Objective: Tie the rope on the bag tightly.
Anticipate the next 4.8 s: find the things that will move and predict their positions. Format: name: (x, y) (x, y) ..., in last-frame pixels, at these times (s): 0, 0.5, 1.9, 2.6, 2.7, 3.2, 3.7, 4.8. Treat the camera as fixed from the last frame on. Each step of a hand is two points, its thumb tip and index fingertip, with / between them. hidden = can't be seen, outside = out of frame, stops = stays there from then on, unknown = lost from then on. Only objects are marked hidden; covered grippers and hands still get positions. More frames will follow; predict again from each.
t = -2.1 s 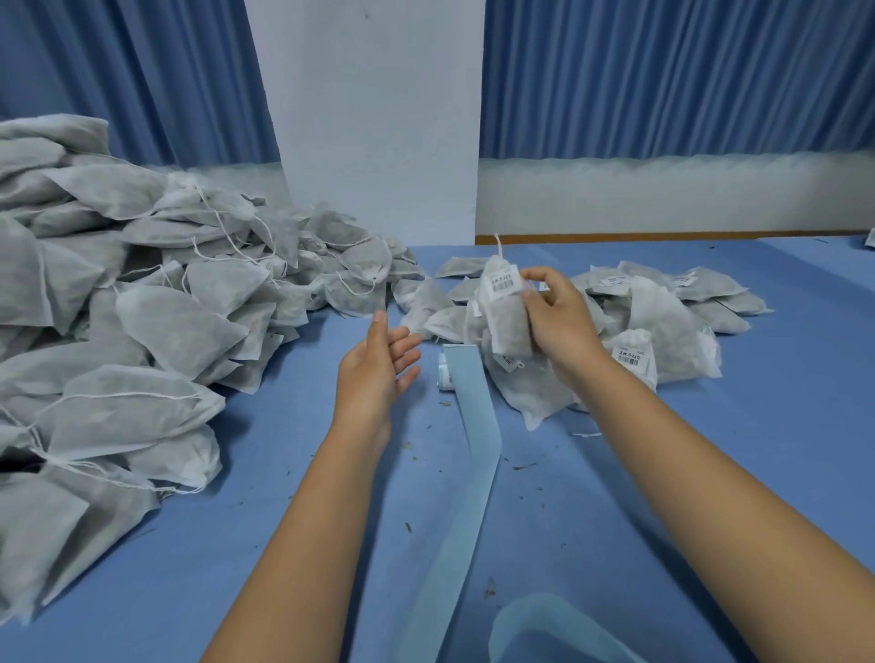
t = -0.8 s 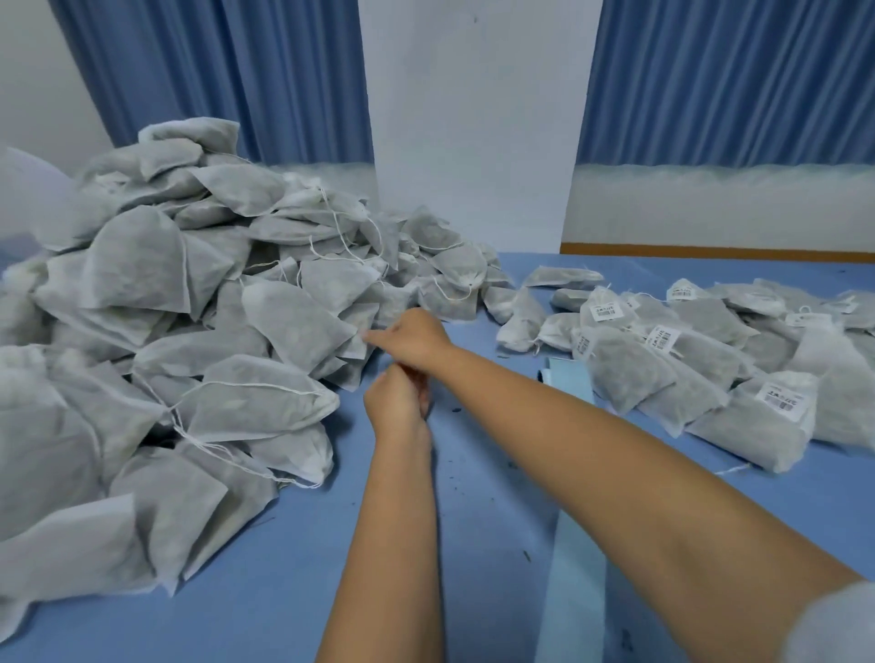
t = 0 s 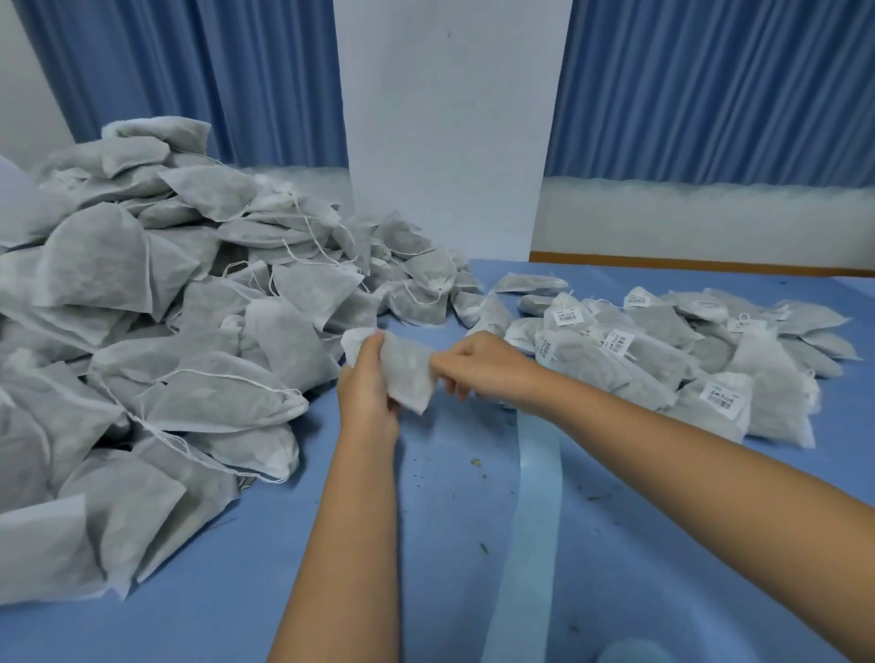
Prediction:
white mesh herb bag: (398, 369) (468, 409) (497, 447) (498, 445) (497, 445) (493, 450) (493, 451) (502, 450)
left hand: (385, 335)/(387, 341) (496, 380)/(486, 396) (530, 377)/(543, 393) (509, 370)/(522, 383) (512, 372)/(523, 383) (513, 381)/(519, 393) (527, 377)/(513, 391) (517, 368)/(530, 381)
right hand: (428, 364)/(446, 389) (505, 362)/(477, 360) (538, 353)/(525, 344) (530, 383)/(532, 392) (533, 382)/(535, 388) (530, 376)/(514, 365) (529, 378)/(524, 393) (523, 374)/(524, 378)

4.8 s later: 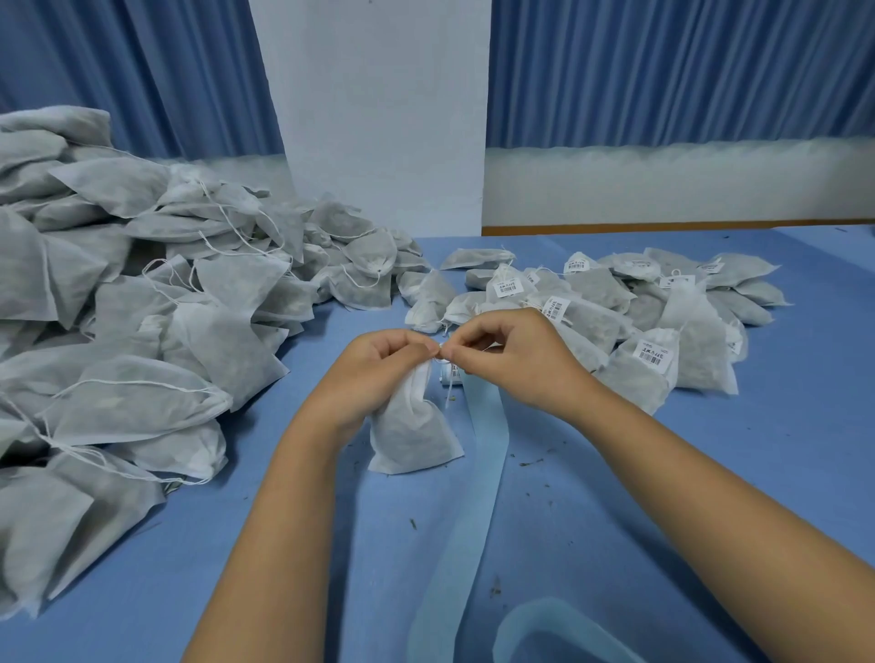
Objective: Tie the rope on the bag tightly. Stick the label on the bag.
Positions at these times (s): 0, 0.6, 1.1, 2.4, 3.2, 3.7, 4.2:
white mesh herb bag: (412, 427) (409, 429) (413, 433) (419, 389) (425, 386) (424, 386) (430, 401)
light blue label backing strip: (481, 485) (481, 485) (481, 485) (481, 485) (481, 485) (470, 507) (474, 517)
left hand: (438, 343)/(448, 354) (442, 352)/(447, 367) (449, 366)/(449, 379) (388, 305)/(400, 306) (424, 353)/(430, 364) (421, 354)/(435, 360) (434, 371)/(451, 370)
right hand: (442, 348)/(444, 352) (465, 319)/(461, 332) (483, 332)/(485, 337) (426, 350)/(430, 358) (471, 356)/(502, 355) (460, 413)/(485, 397) (462, 380)/(462, 355)

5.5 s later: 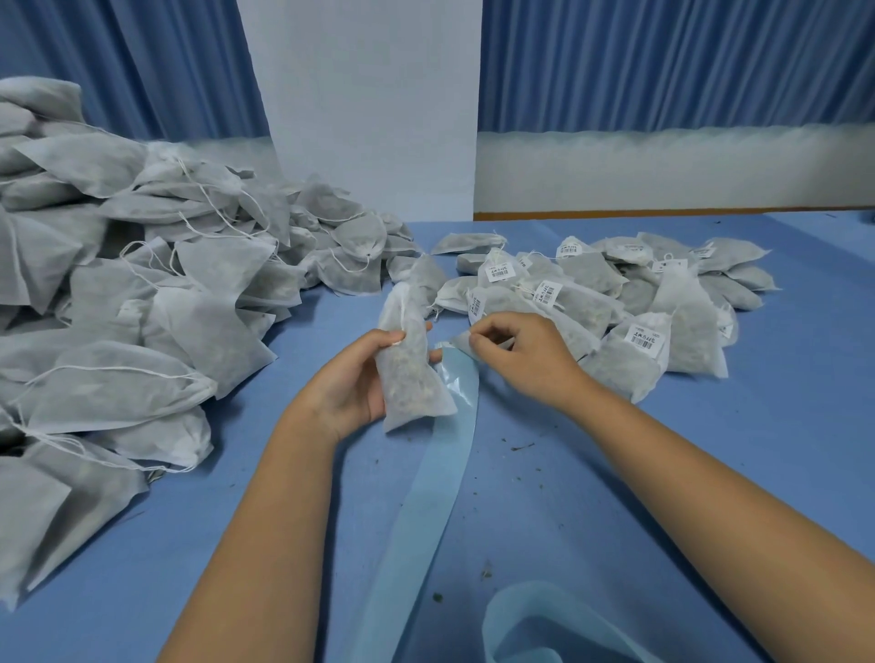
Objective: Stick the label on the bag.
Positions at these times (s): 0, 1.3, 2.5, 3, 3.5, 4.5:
white mesh herb bag: (410, 364) (441, 363) (434, 363) (450, 364) (459, 359) (525, 309)
white barcode label: (463, 342) (485, 294) (433, 324) (444, 325) (454, 323) (531, 283)
left hand: (409, 339)/(436, 328) (446, 325)/(421, 357) (426, 313)/(445, 328) (430, 313)/(442, 331) (438, 307)/(435, 341) (413, 344)/(421, 345)
right hand: (473, 337)/(467, 345) (488, 294)/(477, 294) (459, 332)/(433, 306) (453, 324)/(441, 331) (462, 315)/(454, 319) (529, 316)/(534, 283)

